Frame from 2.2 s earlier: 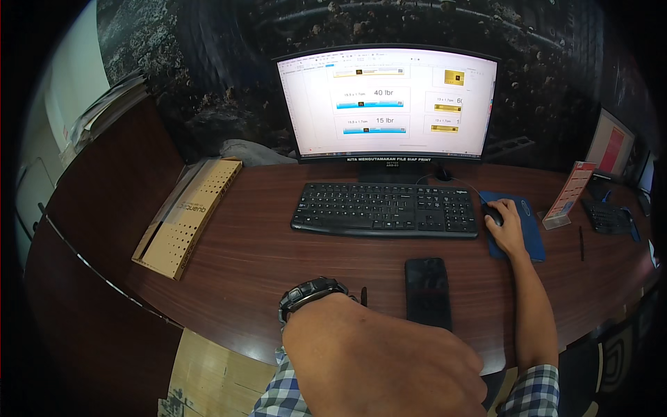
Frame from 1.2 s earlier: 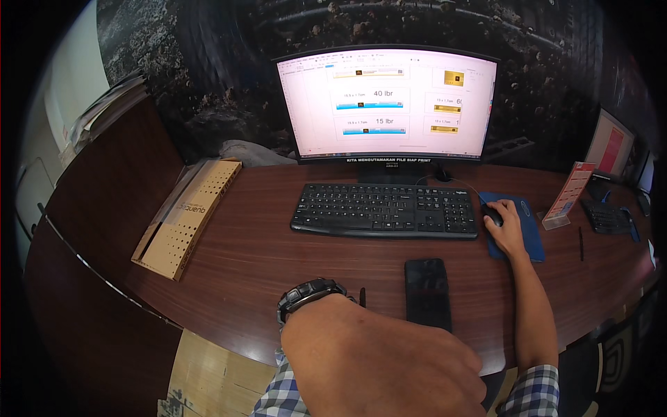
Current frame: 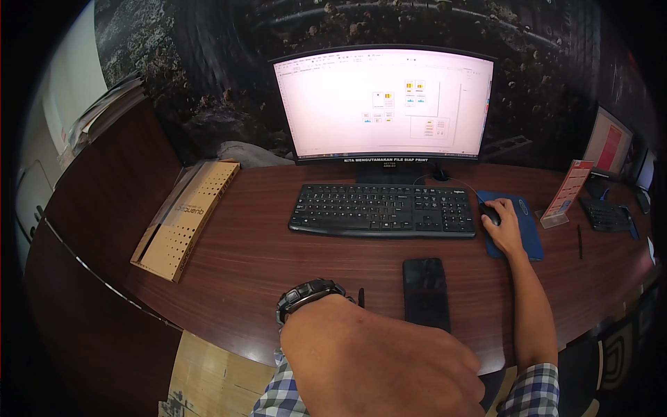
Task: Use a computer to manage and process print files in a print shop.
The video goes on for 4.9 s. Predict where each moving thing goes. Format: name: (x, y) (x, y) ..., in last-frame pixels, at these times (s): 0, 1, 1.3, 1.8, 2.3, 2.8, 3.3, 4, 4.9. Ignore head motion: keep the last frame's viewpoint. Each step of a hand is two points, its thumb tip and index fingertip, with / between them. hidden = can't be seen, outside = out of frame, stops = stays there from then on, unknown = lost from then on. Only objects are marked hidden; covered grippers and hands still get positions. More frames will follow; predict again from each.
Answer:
left hand: outside/(378, 415) outside outside outside outside outside unknown

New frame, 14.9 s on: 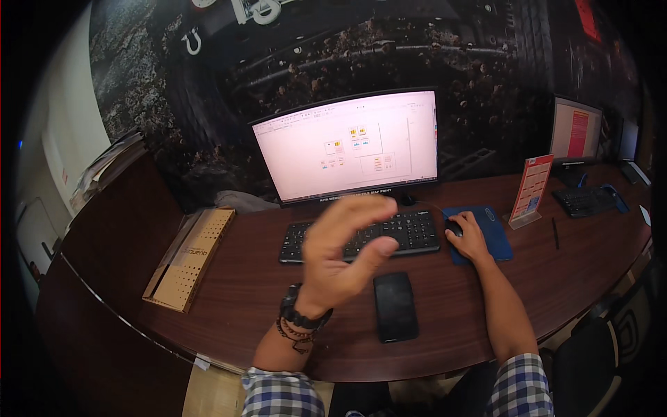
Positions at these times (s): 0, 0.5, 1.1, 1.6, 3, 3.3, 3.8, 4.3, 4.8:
left hand: (389, 248)/(386, 214) (349, 274)/(345, 260) (370, 272)/(363, 247) (396, 247)/(380, 233) stops

